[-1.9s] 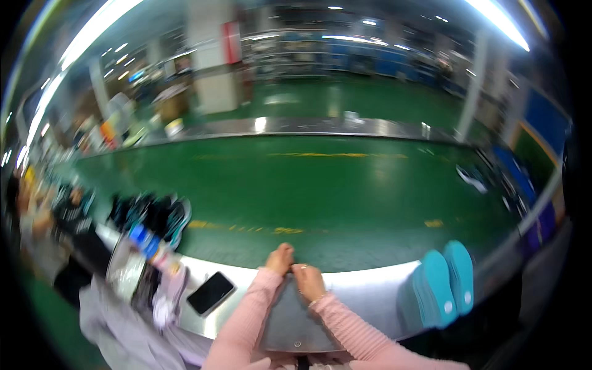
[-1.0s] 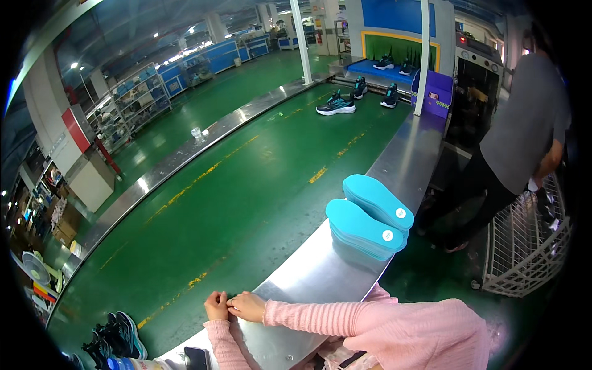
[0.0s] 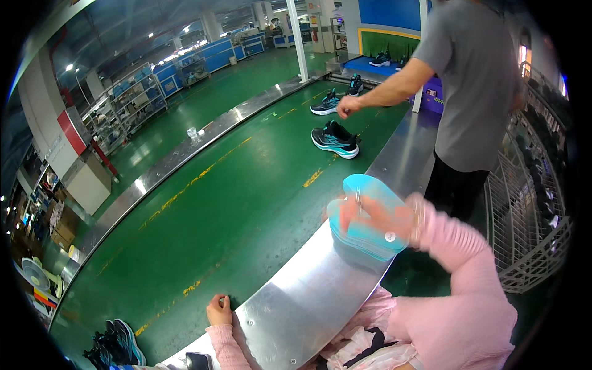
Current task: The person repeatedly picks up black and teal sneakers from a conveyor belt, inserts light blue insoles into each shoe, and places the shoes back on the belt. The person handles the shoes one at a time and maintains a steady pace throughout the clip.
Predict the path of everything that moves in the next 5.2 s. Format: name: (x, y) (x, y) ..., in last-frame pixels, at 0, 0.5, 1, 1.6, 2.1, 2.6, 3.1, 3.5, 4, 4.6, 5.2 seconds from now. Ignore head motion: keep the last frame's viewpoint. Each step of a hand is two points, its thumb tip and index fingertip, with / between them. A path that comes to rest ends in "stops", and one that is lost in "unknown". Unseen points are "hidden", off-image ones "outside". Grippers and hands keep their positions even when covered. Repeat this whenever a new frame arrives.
black and teal sneaker: (335, 141) (339, 140) (250, 241) (247, 250) (247, 252) (246, 254) (241, 260) (227, 250) (234, 247) (223, 264) (214, 273)
light blue insole: (363, 225) (363, 225) (363, 225) (362, 220) (365, 213) (247, 248) hidden hidden hidden hidden hidden
left hand: (226, 298)/(226, 300) (227, 300)/(226, 303) (273, 251)/(248, 239) (243, 257)/(226, 250) (227, 234)/(227, 239) (225, 235)/(225, 241) (223, 245)/(221, 244) (221, 245)/(223, 248) (226, 245)/(216, 237) (255, 264)/(252, 263) (251, 274)/(246, 273)
right hand: (344, 221)/(329, 219) (358, 152)/(354, 140) (263, 240)/(259, 238) (375, 237)/(371, 207) (377, 227)/(375, 204) (261, 247)/(264, 244) (240, 261)/(239, 256) (232, 263)/(231, 256) (247, 270)/(237, 262) (326, 294)/(329, 298) (322, 296)/(326, 298)

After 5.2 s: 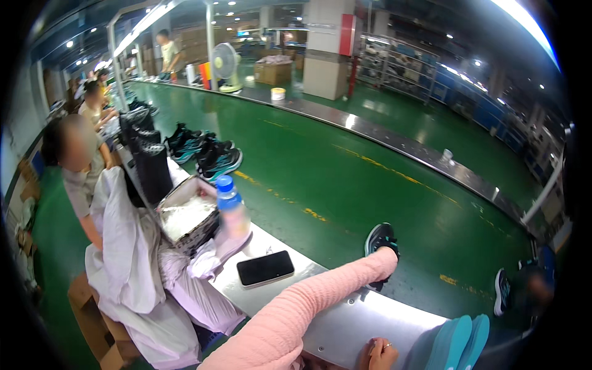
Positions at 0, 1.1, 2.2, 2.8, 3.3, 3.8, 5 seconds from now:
black and teal sneaker: (381, 250) (375, 247) (360, 245) (352, 240) stops
black and teal sneaker: (504, 291) (498, 291) (386, 262) (395, 251) (393, 249) (384, 257) (386, 252)
light blue insole: (475, 339) (475, 339) hidden hidden (500, 332) (473, 196) hidden
left hand: (383, 278)/(380, 273) (376, 276)/(370, 267) (372, 268)/(366, 258) (401, 280)/(408, 269) (403, 259)/(404, 256) (386, 247)/(388, 228) (386, 241)/(391, 233)
right hand: (382, 343)/(376, 346) (489, 315)/(501, 307) (400, 297)/(400, 276) unknown

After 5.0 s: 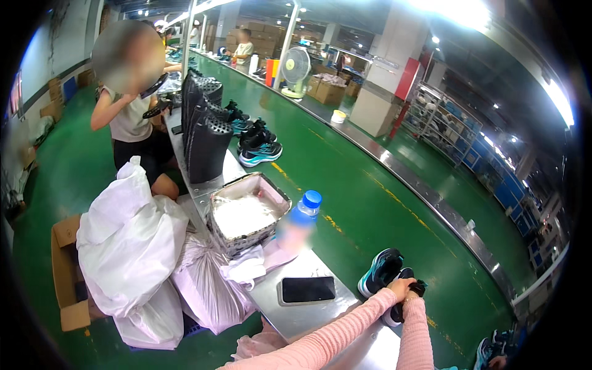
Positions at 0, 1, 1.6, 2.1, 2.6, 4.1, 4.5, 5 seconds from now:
black and teal sneaker: (403, 296) (388, 292) (377, 274) (371, 272) (368, 264) stops
black and teal sneaker: hidden (497, 345) (497, 345) (477, 350) (475, 343) (415, 307) stops
light blue insole: outside outside outside outside outside hidden (435, 319) (427, 316)
left hand: (411, 286)/(416, 281) (385, 300)/(382, 295) (369, 268)/(366, 266) (373, 254)/(359, 259) (397, 275)/(396, 273) (428, 311)/(428, 293) (429, 300)/(427, 287) (428, 297)/(421, 296)
right hand: (402, 293)/(403, 292) outside unknown

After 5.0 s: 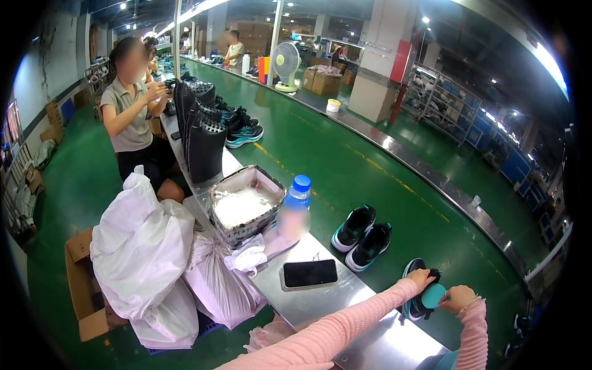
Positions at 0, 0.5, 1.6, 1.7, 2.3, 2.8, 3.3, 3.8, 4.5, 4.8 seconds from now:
black and teal sneaker: (418, 290) (415, 288) (407, 275) (404, 278) (392, 272) (404, 272) (406, 272) (403, 257) stops
black and teal sneaker: hidden (495, 326) (495, 326) (497, 324) (482, 326) (445, 296) (424, 294) (413, 286) (409, 285) (404, 287)
light blue insole: (474, 368) (474, 368) (474, 368) (474, 368) (474, 368) (474, 363) (474, 359) outside (443, 311) (426, 289)
left hand: (434, 277)/(427, 275) (431, 274)/(424, 273) (403, 297)/(402, 297) (408, 286)/(405, 287) (380, 287)/(376, 282) (411, 271)/(421, 254) (414, 255)/(414, 248) (420, 283)/(424, 262) (423, 270)/(418, 266) (418, 267)/(415, 262)
right hand: (439, 307)/(441, 303) (420, 288)/(421, 287) (510, 316)/(503, 319) (509, 319)/(502, 322) (479, 346)/(489, 336) (452, 312)/(454, 305) (477, 357)/(489, 348) outside/(473, 369) (439, 313)/(434, 312) (417, 283)/(414, 284)

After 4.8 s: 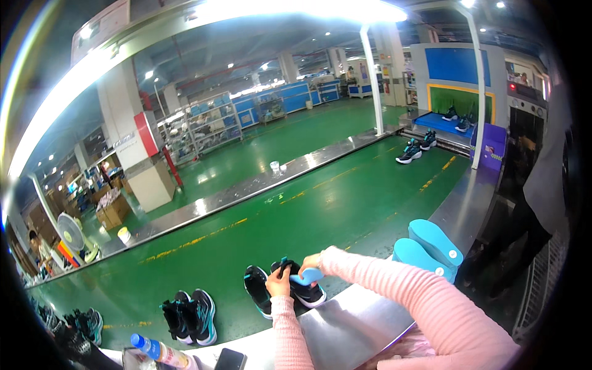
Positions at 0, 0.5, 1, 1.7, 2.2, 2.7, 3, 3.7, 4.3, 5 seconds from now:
black and teal sneaker: (302, 286) (293, 288) (292, 286) (296, 285) (281, 292) (284, 291) (282, 288) (258, 295) stops
black and teal sneaker: hidden hidden (414, 181) (414, 181) (409, 185) (403, 193) (344, 242) (316, 269) (308, 275) (305, 280)
left hand: (287, 269)/(282, 268) (283, 274)/(283, 271) (285, 276)/(281, 273) (290, 286)/(288, 283) (281, 314)/(277, 316) (287, 305)/(285, 306) (304, 309)/(293, 300) (316, 264)/(303, 256) (302, 259)/(296, 259) (291, 265)/(289, 267)
right hand: (300, 279)/(300, 280) (289, 287)/(291, 283) (284, 287)/(288, 280) (359, 235)/(351, 235) (414, 190)/(412, 180) (401, 198)/(403, 193) (351, 241)/(351, 238) (421, 273)/(416, 246) (435, 266)/(432, 242) (310, 283)/(311, 280)

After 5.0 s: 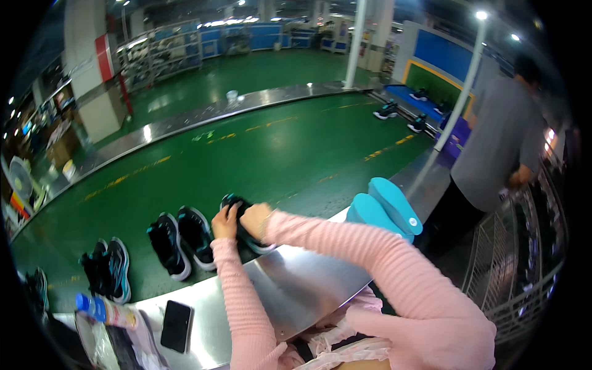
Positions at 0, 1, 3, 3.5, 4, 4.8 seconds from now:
black and teal sneaker: (248, 224) (244, 223) (231, 223) (228, 220) (217, 228) (217, 228)
black and teal sneaker: hidden hidden (364, 144) (259, 211) (255, 212) (253, 218)
light blue insole: (396, 205) (396, 205) (396, 205) (396, 205) (397, 201) (343, 197)
left hand: (234, 206)/(231, 207) (233, 216)/(224, 212) (254, 242)/(238, 235) (251, 238)/(235, 229) (284, 232)/(274, 219) (241, 201)/(231, 198)
right hand: (253, 228)/(254, 225) (280, 245)/(274, 241) (375, 146)/(374, 142) (286, 235)/(277, 225) (402, 203)/(402, 180) (361, 207)/(354, 203)

